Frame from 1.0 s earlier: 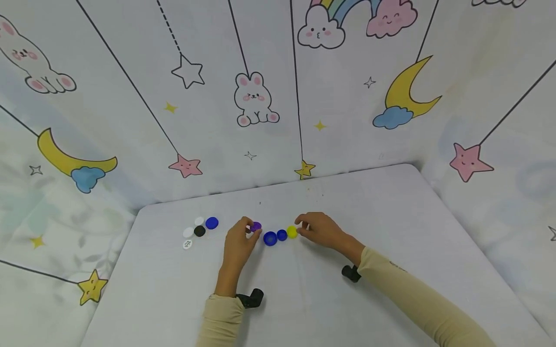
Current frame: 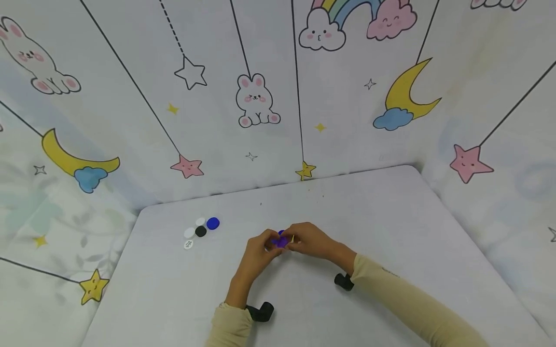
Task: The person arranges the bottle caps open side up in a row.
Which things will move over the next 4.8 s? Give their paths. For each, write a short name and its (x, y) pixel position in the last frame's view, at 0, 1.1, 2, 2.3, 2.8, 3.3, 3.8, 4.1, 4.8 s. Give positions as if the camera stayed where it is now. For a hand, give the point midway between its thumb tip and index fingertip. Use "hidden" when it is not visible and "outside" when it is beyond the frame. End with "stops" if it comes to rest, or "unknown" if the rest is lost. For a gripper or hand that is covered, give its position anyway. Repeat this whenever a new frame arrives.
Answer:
purple bottle cap: (281, 242) (276, 250) stops
left hand: (285, 246) (277, 254) (262, 246) (240, 236) (214, 235) (199, 239) (190, 248) (192, 249) (198, 239)

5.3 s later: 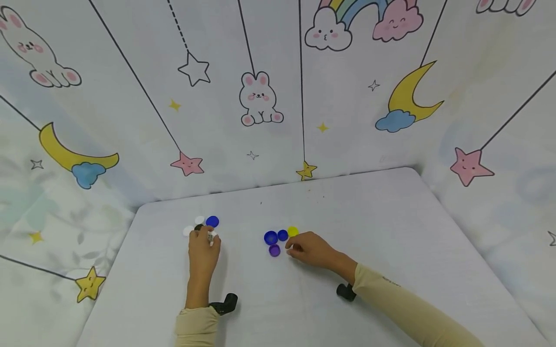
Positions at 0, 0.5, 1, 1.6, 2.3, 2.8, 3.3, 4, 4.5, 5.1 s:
small white printed bottle cap: (213, 234) (232, 233) (247, 236) (275, 240) (285, 246) stops
left hand: (214, 234) (234, 233) (249, 239) (275, 248) (284, 253) (286, 252) (289, 248) (285, 245) (257, 235) (212, 230)

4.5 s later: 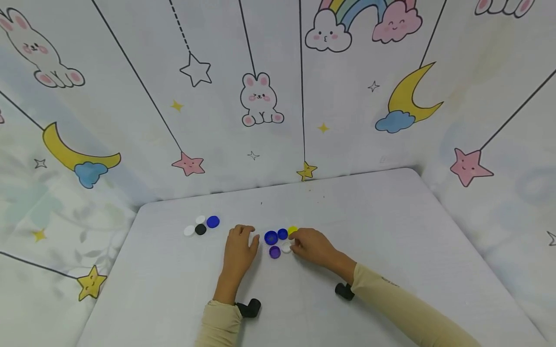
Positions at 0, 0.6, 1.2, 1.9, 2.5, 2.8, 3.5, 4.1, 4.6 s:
large white bottle cap: (189, 230) (189, 230) (191, 231) (193, 232) (195, 235) (206, 237) (239, 230) (256, 230) (284, 239)
left hand: (257, 234) (213, 230) (200, 231) (195, 234) (196, 235) (210, 235) (243, 228) (261, 230) (284, 242)

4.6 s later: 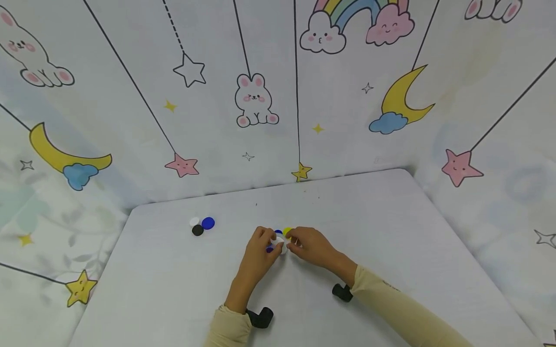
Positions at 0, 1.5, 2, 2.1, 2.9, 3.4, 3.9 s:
large white bottle cap: (280, 240) (298, 244) stops
left hand: (280, 243) (298, 251) (293, 247) (287, 245) (224, 231) (205, 229) (202, 232)
right hand: (289, 244) (301, 246) stops

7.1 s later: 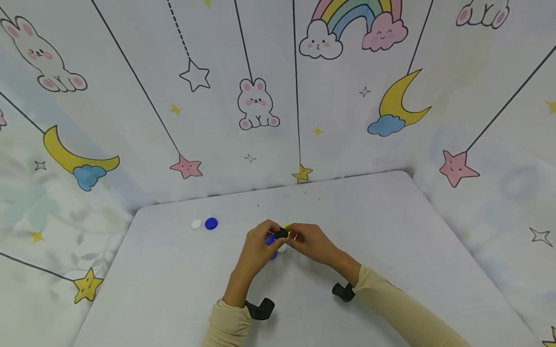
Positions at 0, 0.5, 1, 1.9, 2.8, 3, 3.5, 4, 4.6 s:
black bottle cap: (281, 233) (282, 240) (281, 250) (276, 264) stops
blue bottle cap: (211, 224) (211, 224) (211, 224) (211, 224) (211, 224) (211, 224) (211, 224) (211, 220) (224, 230)
left hand: (284, 237) (283, 250) (283, 254) (278, 268) (255, 244) (234, 231) (221, 229) (216, 225) (226, 228)
right hand: (286, 239) (286, 246) (285, 255) (281, 267) (286, 259) (287, 257) (293, 254) stops

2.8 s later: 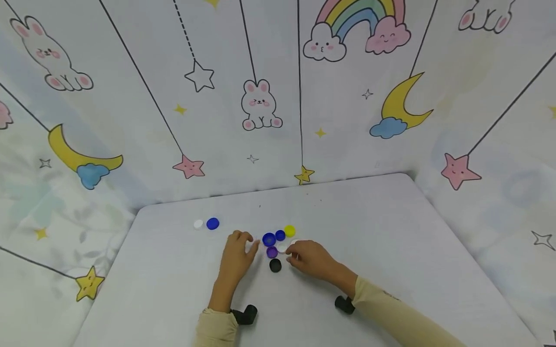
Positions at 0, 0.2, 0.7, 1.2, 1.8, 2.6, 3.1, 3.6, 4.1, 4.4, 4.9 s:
blue bottle cap: (213, 224) (213, 224) (213, 224) (213, 220) (226, 229) (242, 228) (263, 227) (275, 233) (285, 243) (288, 247) (290, 251)
left hand: (256, 244) (236, 231) (223, 229) (218, 225) (227, 228) (247, 227) (268, 229) (279, 236) (285, 248) (287, 252) (291, 255)
right hand: (288, 259) (289, 258) (295, 255) (295, 254) (296, 254) (295, 251) (289, 246) (288, 246) (288, 248) (290, 251) (295, 256)

